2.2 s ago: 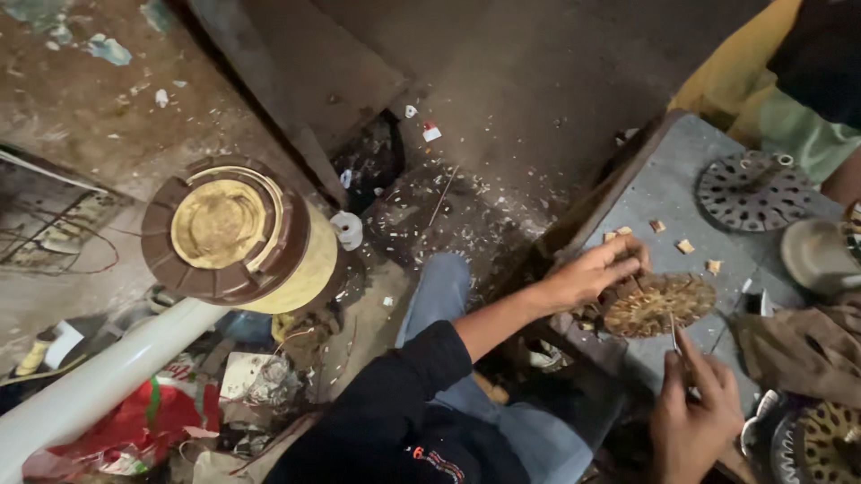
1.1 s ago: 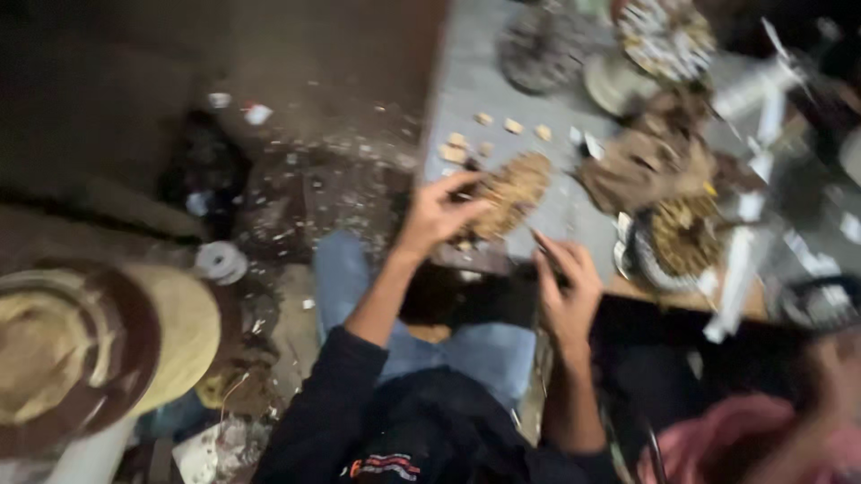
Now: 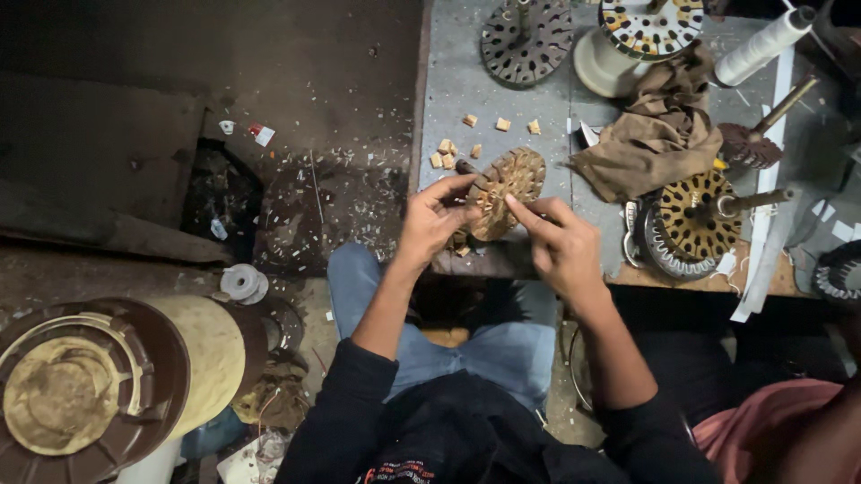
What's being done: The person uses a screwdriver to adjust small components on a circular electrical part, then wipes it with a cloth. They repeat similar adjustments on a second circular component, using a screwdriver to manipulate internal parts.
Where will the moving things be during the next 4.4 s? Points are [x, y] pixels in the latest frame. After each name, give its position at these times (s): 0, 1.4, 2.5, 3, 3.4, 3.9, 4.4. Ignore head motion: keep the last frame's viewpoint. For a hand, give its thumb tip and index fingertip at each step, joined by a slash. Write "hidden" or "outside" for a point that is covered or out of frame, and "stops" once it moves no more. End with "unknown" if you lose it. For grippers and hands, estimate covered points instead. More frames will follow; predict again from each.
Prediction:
brown slotted motor stator with shaft: [504, 194] [506, 189] [475, 182] [450, 151] [446, 165] [442, 183] [463, 194]
green-handled screwdriver: [527, 223] hidden hidden hidden hidden [425, 227] hidden
left hand: [478, 213]/[475, 178] [477, 200]/[475, 175] [434, 171]/[455, 167] [436, 179]/[437, 157] unknown
right hand: [536, 229]/[509, 198] [529, 227]/[505, 188] [492, 205]/[497, 185] [432, 176]/[439, 145] [424, 178]/[456, 139] [457, 223]/[459, 191] [506, 244]/[506, 204]

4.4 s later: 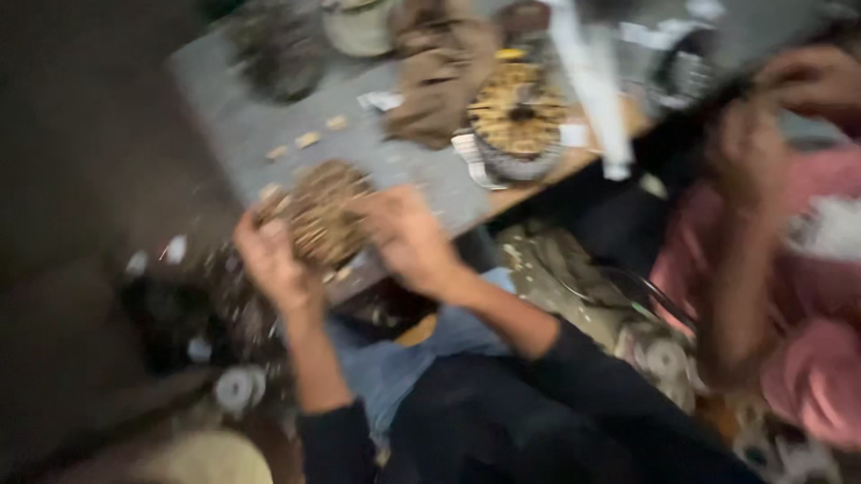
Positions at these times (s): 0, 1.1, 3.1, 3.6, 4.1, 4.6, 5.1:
brown slotted motor stator with shaft: [323, 212] [353, 201] [344, 209] [357, 197] [360, 185] [363, 179] [355, 184]
left hand: [278, 226]/[264, 207] [343, 224]/[317, 193] [298, 231]/[295, 205] [322, 214]/[325, 195] [329, 194]/[332, 177] [333, 174]/[335, 161] [334, 182]/[335, 166]

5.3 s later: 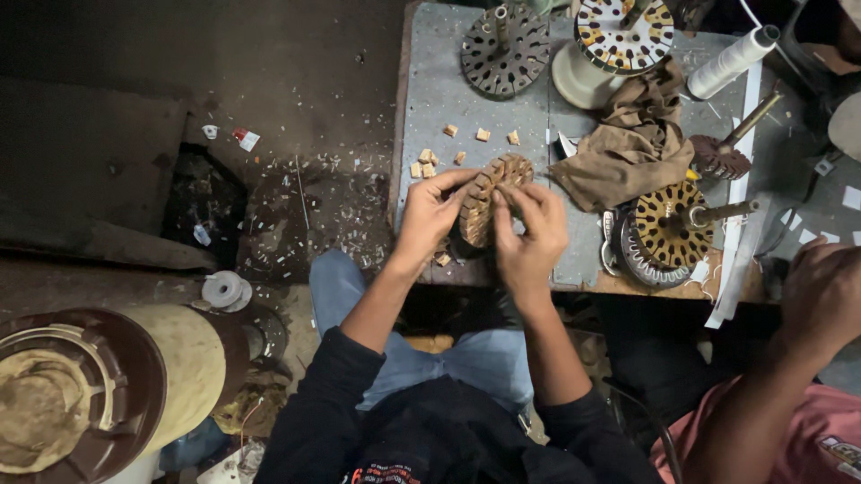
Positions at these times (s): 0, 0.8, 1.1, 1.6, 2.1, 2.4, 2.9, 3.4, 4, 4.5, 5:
brown slotted motor stator with shaft: [492, 198] [490, 203] [491, 202] [493, 199] [487, 205] [484, 205] [480, 206] [490, 213] [485, 213] [409, 204] [259, 242]
green-handled screwdriver: [518, 215] hidden hidden hidden [544, 243] [521, 221] [552, 231] [579, 239] [564, 229] stops
brown cloth rag: [627, 148] [627, 148] [627, 148] [627, 148] [627, 148] [627, 148] [627, 148] [627, 148] [607, 150] [734, 138] [397, 136]
left hand: [473, 187]/[480, 174] [463, 197]/[471, 181] [465, 198]/[470, 183] [467, 195]/[473, 177] [460, 190]/[467, 184] [457, 197]/[465, 183] [450, 199]/[454, 188] [481, 181]/[474, 148] [482, 186]/[469, 169] [368, 203]/[372, 161] [211, 259]/[213, 214]
right hand: [500, 200]/[507, 187] [518, 237]/[506, 206] [521, 238]/[501, 202] [519, 247]/[499, 198] [525, 228]/[521, 206] [493, 208]/[504, 193] [480, 241]/[486, 211] [579, 266]/[590, 219] [650, 128]/[653, 122] [784, 138]/[836, 102] [390, 167]/[395, 141]

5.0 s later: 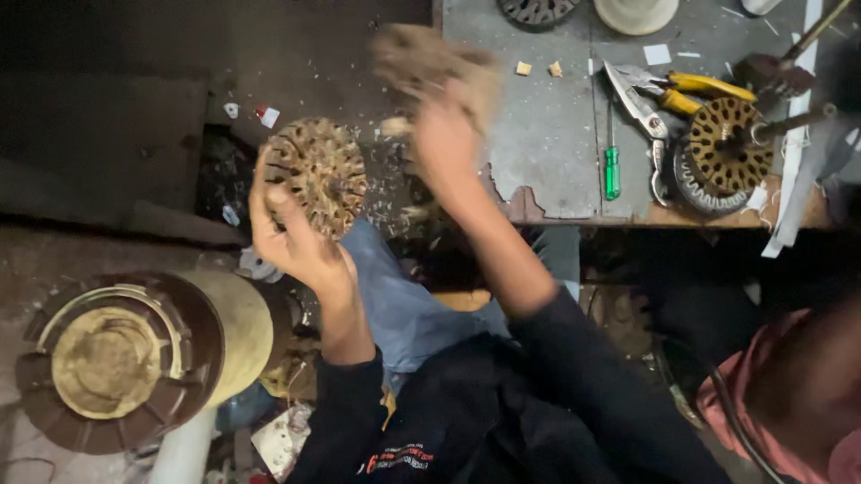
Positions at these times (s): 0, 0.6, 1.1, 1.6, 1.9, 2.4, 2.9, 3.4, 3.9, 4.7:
brown slotted motor stator with shaft: [313, 177] [302, 176] [266, 188] [328, 146] [421, 121] [474, 139] [485, 124] [474, 117] [484, 114] [481, 115]
brown cloth rag: [433, 78] [539, 57] [498, 122] [364, 100] [525, 153] [503, 118] [517, 138] [493, 100] [527, 104] [513, 136]
left hand: [273, 191]/[268, 152] [264, 180]/[261, 148] [231, 200]/[223, 167] [279, 160]/[274, 121] [387, 111]/[385, 84] [459, 108]/[461, 92] [471, 96]/[470, 79] [439, 76]/[475, 63] [462, 75]/[489, 60] [454, 77]/[481, 62]
right hand: [426, 113]/[430, 85] [503, 73]/[510, 62] [521, 109]/[541, 77] [384, 122]/[363, 73] [562, 172]/[558, 130] [513, 157]/[503, 120] [516, 178]/[508, 139] [486, 163]/[481, 134] [518, 159]/[523, 131] [512, 161]/[511, 135]

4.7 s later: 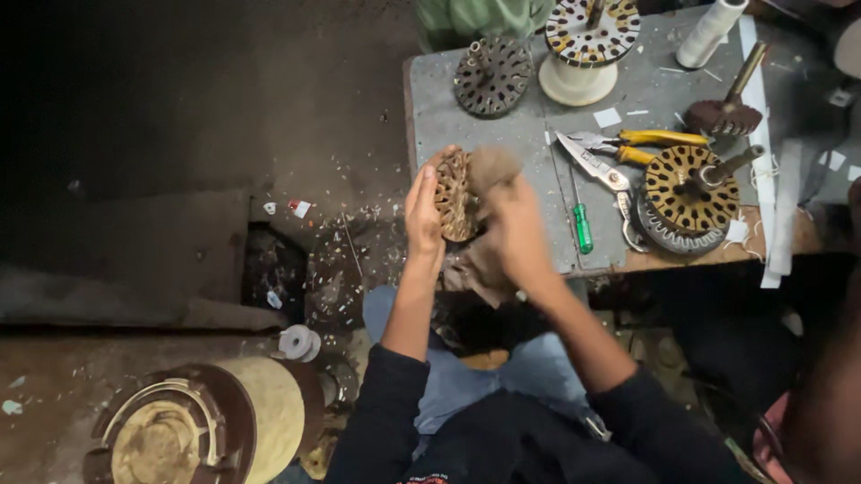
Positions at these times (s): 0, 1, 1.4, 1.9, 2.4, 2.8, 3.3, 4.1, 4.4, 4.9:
brown slotted motor stator with shaft: [457, 195] [457, 194] [459, 192] [472, 207] [437, 195] [440, 210] [440, 204] [446, 207] stops
brown cloth rag: [490, 208] [489, 231] [464, 220] [494, 218] [415, 216] [463, 200] [488, 220] [459, 222] stops
left hand: [427, 169]/[450, 152] [427, 171]/[446, 151] [423, 173]/[440, 155] [445, 199]/[433, 168] [375, 207]/[404, 179] [398, 196]/[408, 177] [402, 186]/[413, 170] [417, 178]/[430, 165] stops
right hand: [494, 230]/[487, 208] [493, 254]/[482, 221] [468, 267]/[457, 242] [501, 209]/[488, 183] [454, 260]/[437, 234] [490, 216]/[464, 193] [511, 224]/[484, 203] [481, 218]/[453, 198] [491, 238]/[477, 217] [485, 222]/[464, 197]

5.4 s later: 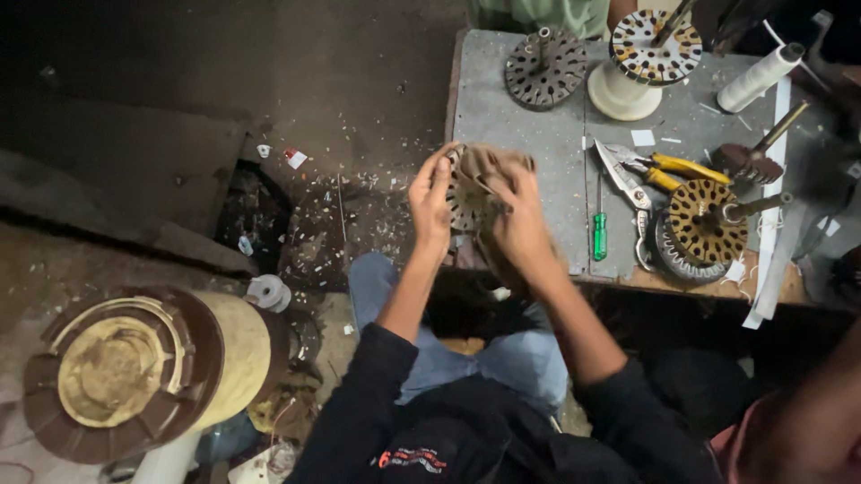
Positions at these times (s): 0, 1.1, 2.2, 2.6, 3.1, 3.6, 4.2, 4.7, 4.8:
brown slotted motor stator with shaft: [471, 190] [490, 192] [415, 202] [544, 200] [670, 140] stops
dark grey slotted motor stator with shaft: [545, 69] [545, 69] [545, 69] [545, 69] [550, 68] [536, 68] [513, 184] [504, 198] [510, 196]
brown cloth rag: [494, 191] [485, 190] [606, 174] [594, 240] [594, 240] [560, 199] [721, 160] stops
left hand: [447, 159]/[457, 146] [460, 190]/[465, 166] [379, 189]/[397, 167] [491, 174]/[494, 150] [572, 31]/[547, 3] [548, 39]/[544, 30] [456, 156]/[469, 148] [479, 181]/[491, 166] [482, 182]/[492, 161]
right hand: [508, 208]/[492, 178] [493, 239]/[495, 215] [503, 216]/[512, 170] [574, 192]/[575, 178] [695, 117]/[731, 92] [553, 217]/[545, 177] [468, 225]/[559, 139] [555, 229]/[600, 184] [586, 236]/[607, 198]

